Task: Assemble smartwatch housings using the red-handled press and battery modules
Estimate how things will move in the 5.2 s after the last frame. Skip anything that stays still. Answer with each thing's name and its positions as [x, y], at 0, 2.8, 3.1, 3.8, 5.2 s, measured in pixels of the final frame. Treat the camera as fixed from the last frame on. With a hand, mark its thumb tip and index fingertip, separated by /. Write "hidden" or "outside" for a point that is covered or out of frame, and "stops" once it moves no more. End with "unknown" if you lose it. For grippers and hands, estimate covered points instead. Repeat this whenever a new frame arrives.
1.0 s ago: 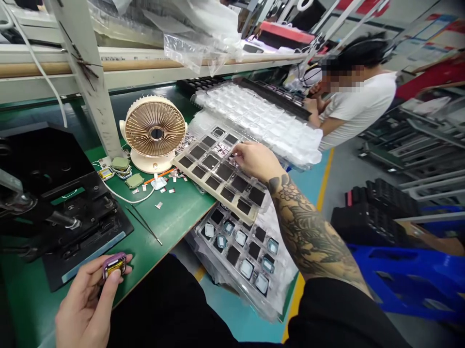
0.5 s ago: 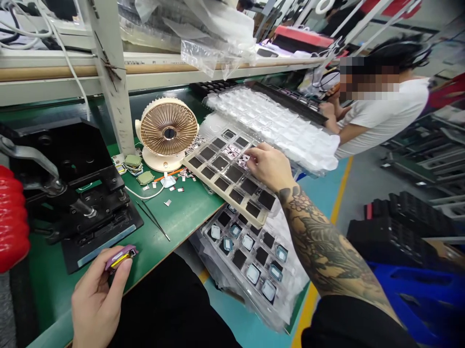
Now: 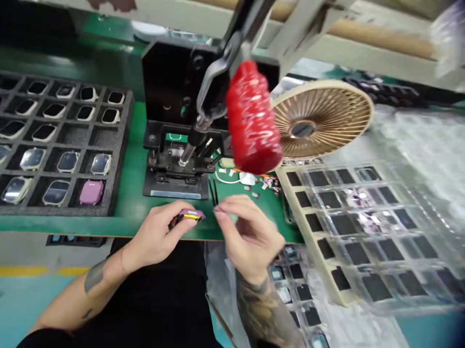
purple smartwatch housing: [189, 217] [190, 211] [186, 205] [185, 206] [162, 220]
purple watch back cover: hidden hidden hidden [185, 203] [162, 219]
left hand: [195, 221]/[198, 220] [193, 221]/[185, 197] [190, 213]/[186, 190] [178, 207]/[186, 192] [165, 230]/[166, 209]

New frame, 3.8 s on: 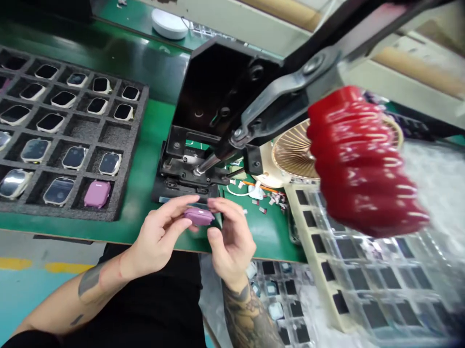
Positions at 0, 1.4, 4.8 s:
purple smartwatch housing: [198, 217] [174, 231] hidden
purple smartwatch housing: hidden [189, 178] [113, 134]
purple watch back cover: [198, 214] [174, 230] hidden
left hand: [191, 218]/[201, 203] [174, 241]/[181, 221] [158, 227]/[155, 192]
right hand: [205, 227]/[210, 207] [207, 201]/[196, 186] unknown

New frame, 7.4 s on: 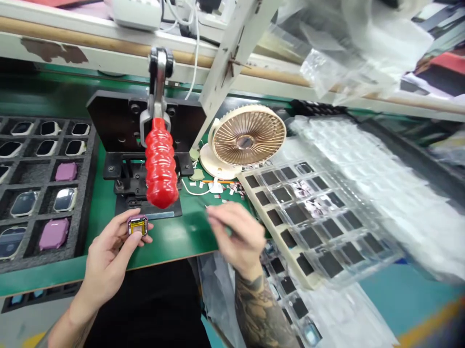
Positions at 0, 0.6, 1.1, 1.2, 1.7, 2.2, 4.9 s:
purple smartwatch housing: [137, 226] [152, 231] [151, 233] [150, 234] [149, 236] [156, 231] hidden
left hand: [139, 230]/[138, 211] [156, 238]/[149, 223] unknown
right hand: [211, 216]/[205, 209] [243, 221]/[236, 214] [308, 193]/[306, 188] [310, 193]/[303, 187] [322, 191]/[312, 186] [173, 225]/[168, 221] unknown

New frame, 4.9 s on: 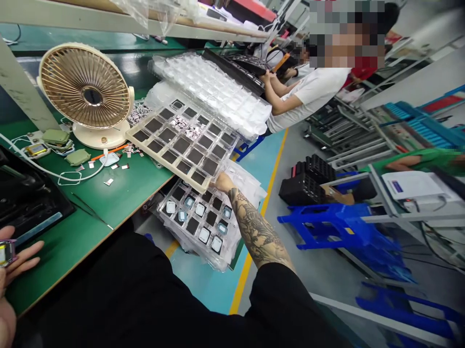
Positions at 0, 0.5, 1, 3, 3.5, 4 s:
purple smartwatch housing: hidden hidden hidden hidden [33, 204] [67, 206]
purple smartwatch housing: hidden [10, 245] [6, 245] outside outside outside
purple watch back cover: hidden hidden [2, 304] outside outside outside

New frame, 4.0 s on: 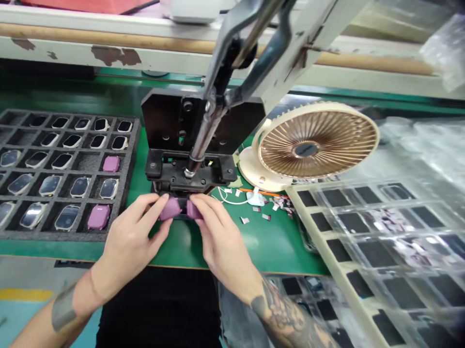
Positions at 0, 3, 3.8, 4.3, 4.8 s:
black tweezers: hidden [255, 266] [225, 249] [208, 246] [228, 245]
purple smartwatch housing: [194, 208] [10, 123] stops
purple smartwatch housing: [36, 122] [15, 138] [182, 221] [186, 226] [177, 224]
left hand: [167, 217]/[175, 196] [38, 150]/[37, 140] [190, 234]/[186, 202] [186, 243]/[189, 210] [179, 225]/[182, 206]
right hand: [204, 218]/[187, 195] [250, 258]/[243, 245] [211, 243]/[210, 230] [190, 239]/[191, 230] [220, 249]/[217, 230]

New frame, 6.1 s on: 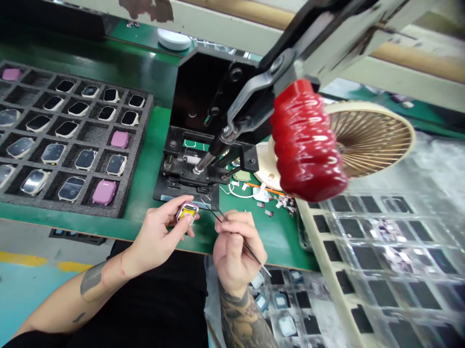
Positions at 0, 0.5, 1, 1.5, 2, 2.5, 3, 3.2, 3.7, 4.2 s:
black tweezers: [240, 241] [234, 235] [231, 222] [236, 226] outside [259, 230] [232, 222] stops
purple smartwatch housing: [187, 213] [187, 213] [189, 214] [182, 208] [186, 212] [185, 217] [186, 220] [186, 219] [188, 222] [190, 225]
left hand: [194, 216]/[195, 199] [193, 216]/[195, 198] [193, 219]/[198, 200] [183, 207]/[188, 188] [190, 213]/[188, 195] [193, 219]/[188, 205] [192, 227]/[190, 208] [191, 224]/[187, 206] [195, 224]/[189, 208] [195, 228]/[196, 228]
right hand: [230, 231]/[220, 227] [212, 225]/[210, 217] [218, 220]/[212, 212] [219, 220]/[215, 213] outside [270, 238]/[260, 226] [382, 251]/[358, 230] [403, 242]/[402, 234] [401, 230]/[394, 227] [461, 229]/[458, 230]

